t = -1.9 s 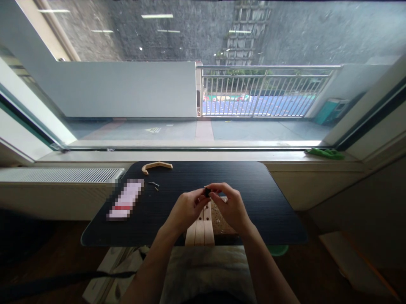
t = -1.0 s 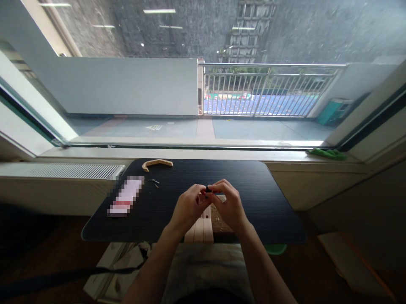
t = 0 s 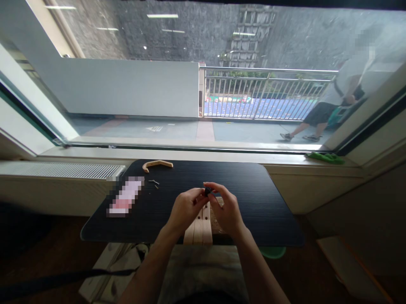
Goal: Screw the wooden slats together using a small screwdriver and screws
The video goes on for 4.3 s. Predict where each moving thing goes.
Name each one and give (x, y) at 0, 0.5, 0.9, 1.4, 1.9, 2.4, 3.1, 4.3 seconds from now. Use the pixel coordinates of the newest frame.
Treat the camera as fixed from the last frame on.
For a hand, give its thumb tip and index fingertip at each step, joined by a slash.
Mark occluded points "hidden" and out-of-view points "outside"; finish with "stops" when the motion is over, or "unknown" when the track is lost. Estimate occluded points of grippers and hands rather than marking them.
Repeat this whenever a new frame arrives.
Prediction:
right hand: (211, 195)/(205, 186) (211, 194)/(203, 189) (211, 195)/(204, 192) (210, 194)/(206, 192) (209, 193)/(207, 193) (207, 191)/(208, 192) (211, 194)/(206, 190) (209, 194)/(205, 194)

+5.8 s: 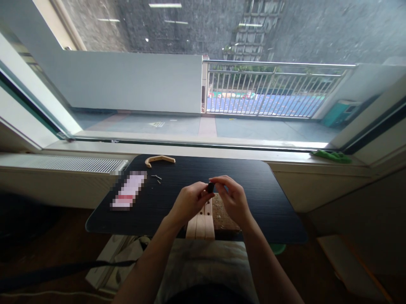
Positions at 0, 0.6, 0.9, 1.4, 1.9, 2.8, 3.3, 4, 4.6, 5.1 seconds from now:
left hand: (213, 194)/(210, 194) (211, 194)/(207, 201) (212, 194)/(209, 197) (212, 193)/(203, 201) (212, 193)/(212, 195) (213, 192)/(203, 200) (214, 193)/(207, 201) (216, 194)/(209, 205) (215, 194)/(205, 203) (214, 195)/(209, 197)
right hand: (217, 184)/(209, 182) (212, 186)/(204, 186) (212, 186)/(205, 185) (209, 189)/(204, 187) (209, 188)/(209, 187) (213, 184)/(205, 184) (210, 186)/(202, 185) stops

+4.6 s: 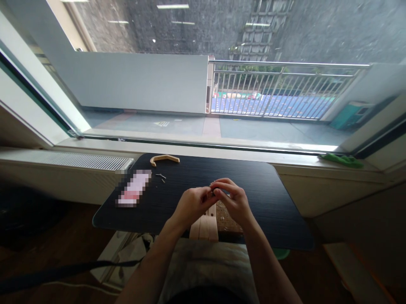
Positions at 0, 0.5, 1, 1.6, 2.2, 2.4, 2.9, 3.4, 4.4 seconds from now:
left hand: (219, 195)/(209, 204) (219, 196)/(213, 197) (215, 193)/(213, 193) (218, 195)/(211, 200) (218, 195)/(212, 200) (217, 195)/(211, 201) (218, 194)/(213, 199) (216, 197)/(211, 205) (221, 196)/(215, 203)

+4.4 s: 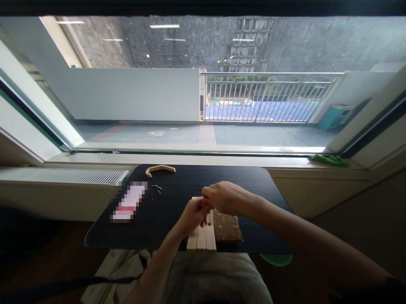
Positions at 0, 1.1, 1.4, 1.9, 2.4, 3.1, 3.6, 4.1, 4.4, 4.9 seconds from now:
left hand: (217, 204)/(211, 211) (216, 204)/(215, 210) (215, 204)/(215, 208) (215, 203)/(215, 206) (216, 205)/(212, 207) (216, 205)/(215, 206) (215, 204)/(216, 205) (215, 204)/(213, 201) (217, 202)/(214, 204) (216, 204)/(215, 206)
right hand: (207, 201)/(210, 202) (212, 199)/(210, 202) (216, 201)/(214, 204) (211, 199)/(214, 203) (208, 199)/(211, 203) (207, 196)/(211, 200) (207, 195)/(214, 198) (206, 194)/(214, 196) (206, 193)/(213, 196) (210, 199)/(212, 201)

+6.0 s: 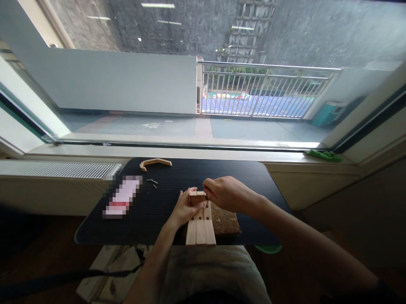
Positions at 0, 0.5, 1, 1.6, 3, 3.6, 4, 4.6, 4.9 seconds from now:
left hand: (204, 203)/(199, 191) (203, 205)/(199, 190) (206, 210)/(201, 192) (200, 207)/(199, 195) (196, 201)/(197, 198) stops
right hand: (204, 190)/(209, 192) (203, 195)/(208, 194) (207, 195)/(208, 194) (210, 196)/(213, 196) (201, 195)/(214, 196) (202, 197)/(207, 190) (213, 196)/(211, 198) (211, 198)/(209, 198) (208, 198)/(208, 195)

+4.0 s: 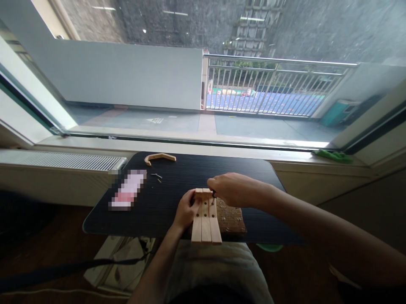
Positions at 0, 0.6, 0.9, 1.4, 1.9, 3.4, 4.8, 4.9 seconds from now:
right hand: (219, 193)/(216, 194) (216, 195)/(214, 195) (214, 195)/(214, 192) (216, 193)/(215, 193) (216, 194)/(218, 193) (215, 195)/(214, 195) (207, 188)/(210, 189) (206, 186)/(211, 188)

